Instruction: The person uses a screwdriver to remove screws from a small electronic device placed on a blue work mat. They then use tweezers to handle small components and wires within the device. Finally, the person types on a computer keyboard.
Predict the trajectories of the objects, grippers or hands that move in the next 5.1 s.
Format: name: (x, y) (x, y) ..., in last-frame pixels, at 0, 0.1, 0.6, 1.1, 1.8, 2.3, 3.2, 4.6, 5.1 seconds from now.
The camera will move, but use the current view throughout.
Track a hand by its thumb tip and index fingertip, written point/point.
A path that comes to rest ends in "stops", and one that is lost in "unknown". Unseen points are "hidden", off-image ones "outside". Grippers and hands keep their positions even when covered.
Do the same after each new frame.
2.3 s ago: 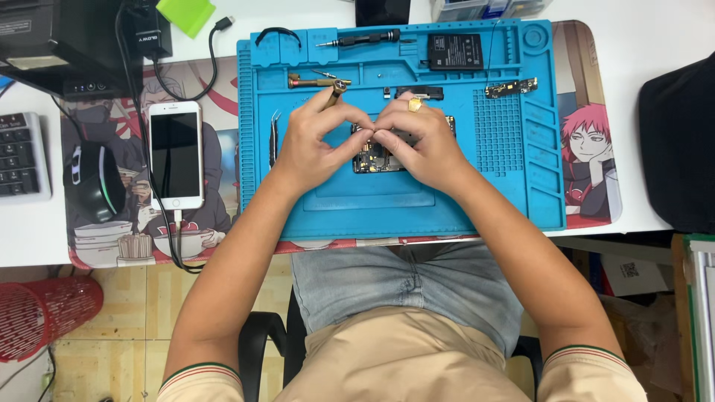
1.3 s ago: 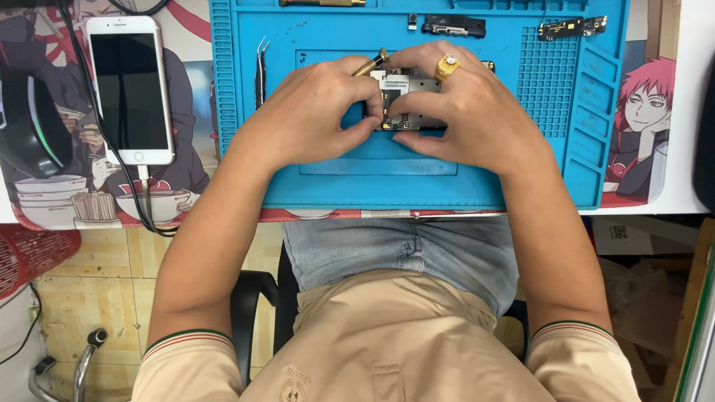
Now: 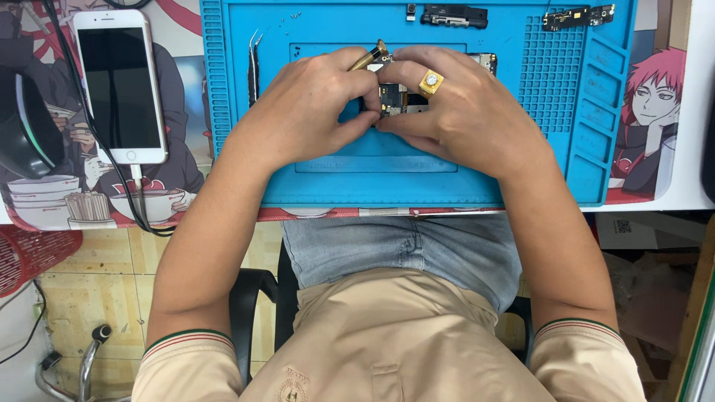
brass precision screwdriver: (366, 59) (360, 55) (284, 40) (280, 19) outside outside (331, 23) stops
left hand: (367, 112)/(369, 112) (367, 106)/(368, 105) outside/(296, 8) outside outside outside (365, 35)/outside (364, 37)/outside (363, 38)/outside
right hand: (383, 117)/(394, 121) (383, 119)/(397, 124) (385, 125)/(385, 124) (395, 119)/(379, 120) (404, 63)/(403, 61) (403, 57)/(403, 58) (381, 65)/(395, 68) (381, 67)/(399, 76) (388, 63)/(399, 77)

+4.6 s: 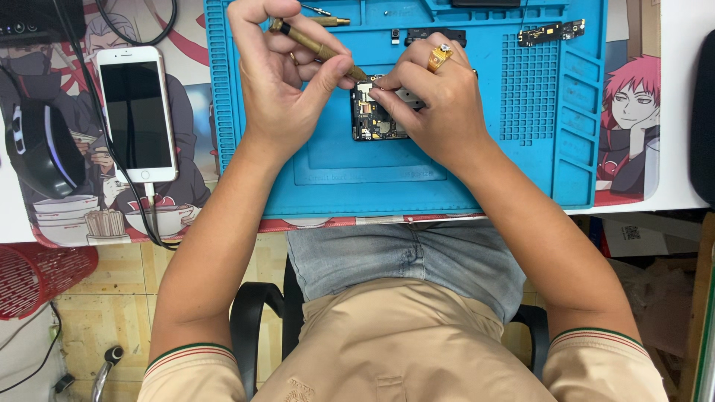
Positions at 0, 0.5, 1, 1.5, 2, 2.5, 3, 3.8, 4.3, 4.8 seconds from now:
brass precision screwdriver: (320, 49) (320, 51) (325, 55) (325, 56) (324, 57) (327, 62) (345, 91) (353, 96) (356, 106) (366, 107)
left hand: (348, 58)/(295, 20) (347, 59)/(302, 19) (350, 65)/(314, 27) (351, 66)/(316, 30) (352, 70)/(314, 31) (354, 71)/(316, 33) (363, 101)/(358, 67) (368, 106)/(368, 74) (372, 110)/(378, 88) (377, 111)/(392, 93)
right hand: (369, 85)/(386, 92) (375, 80)/(386, 92) (377, 80)/(387, 89) (373, 83)/(387, 88) (369, 88)/(388, 89) (361, 103)/(378, 80) (373, 121)/(366, 77) (373, 123)/(369, 79) (366, 127)/(366, 82) (368, 130)/(365, 85)

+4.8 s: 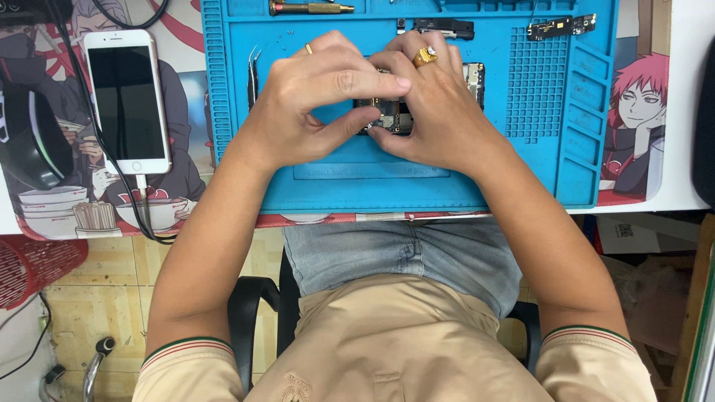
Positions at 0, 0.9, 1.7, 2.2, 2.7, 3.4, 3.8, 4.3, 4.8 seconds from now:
brass precision screwdriver: (373, 102) (368, 105) (366, 103) (380, 95) hidden hidden (372, 95) outside outside
left hand: (385, 107)/(402, 89) (379, 110)/(402, 91) (383, 113)/(403, 96) (385, 104)/(413, 79) (383, 106)/(416, 88) (386, 109)/(416, 93) (380, 102)/(420, 77) outside outside

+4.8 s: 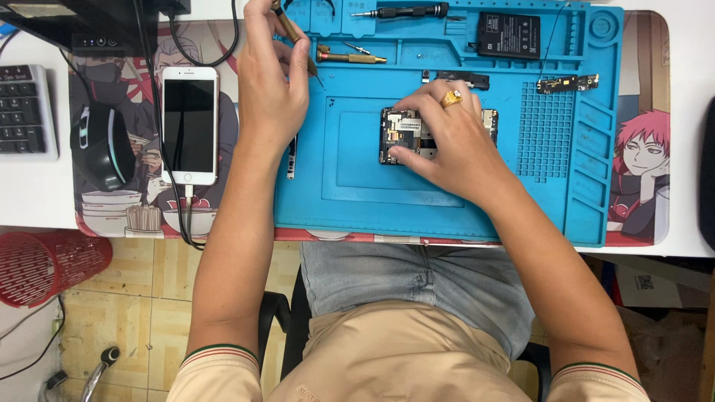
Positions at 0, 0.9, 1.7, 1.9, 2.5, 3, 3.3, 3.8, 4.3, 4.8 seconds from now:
brass precision screwdriver: (295, 37) (371, 77) (375, 80) (367, 83) (349, 77) (352, 75) (362, 86) (364, 93) (365, 89) (373, 86)
left hand: (300, 37)/outside (375, 84)/(360, 36) (378, 88)/(367, 42) (373, 93)/(351, 43) (368, 89)/(335, 35) (367, 90)/(352, 44) (377, 101)/(365, 60) (377, 101)/(369, 70) (385, 94)/(375, 67) (386, 92)/(384, 63)
right hand: (391, 150)/(398, 110) (399, 123)/(410, 115) (405, 118)/(415, 121) (391, 130)/(405, 109) (393, 164)/(391, 117) (397, 166)/(392, 118) (395, 165)/(391, 119) (394, 164)/(392, 118) (407, 157)/(406, 107) (408, 154)/(408, 108)

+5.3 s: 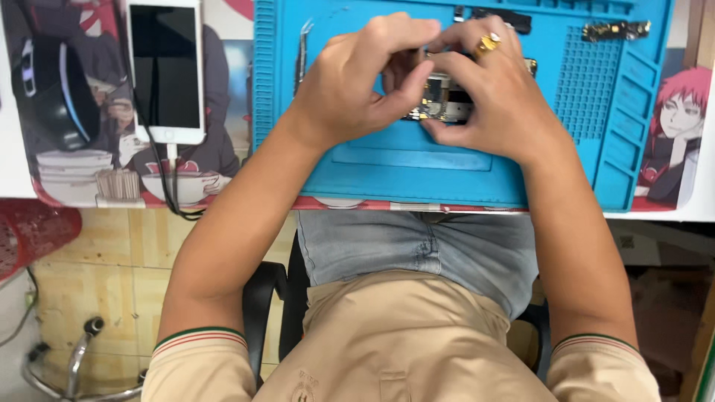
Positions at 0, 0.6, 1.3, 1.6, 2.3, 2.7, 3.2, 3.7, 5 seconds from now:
left hand: (427, 66)/(433, 33) (435, 89)/(437, 69) (455, 98)/(459, 89) (462, 103)/(469, 91) (461, 98)/(472, 92) (463, 108)/(469, 93) (457, 100)/(463, 96) (460, 116)/(471, 104) (458, 112)/(466, 100)
right hand: (428, 112)/(427, 69) (430, 118)/(428, 71) (427, 115)/(429, 71) (417, 117)/(427, 67) (418, 123)/(432, 87) (417, 122)/(435, 90) (418, 122)/(427, 81) (418, 124)/(441, 92) (418, 121)/(435, 89)

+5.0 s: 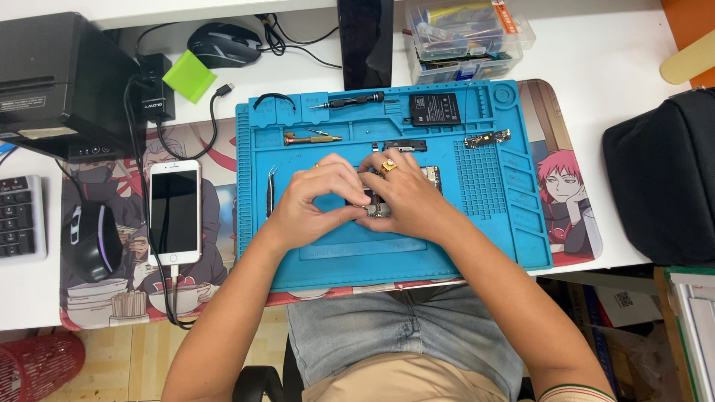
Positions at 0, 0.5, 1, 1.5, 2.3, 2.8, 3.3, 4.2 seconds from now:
brass precision screwdriver: hidden hidden hidden hidden (362, 195) (299, 152) (272, 143) (278, 149)
left hand: (371, 211)/(371, 204) (371, 211)/(375, 206) (370, 209)/(377, 206) (371, 209)/(377, 205) (369, 208)/(385, 180) (302, 148)/(275, 113) (273, 138)/(241, 110) (275, 138)/(246, 117)
right hand: (362, 219)/(370, 195) (361, 219)/(373, 196) (360, 219)/(374, 198) (361, 220)/(374, 197) (364, 220)/(372, 196) (358, 224)/(356, 181) (402, 148)/(400, 151) (414, 146)/(414, 138)

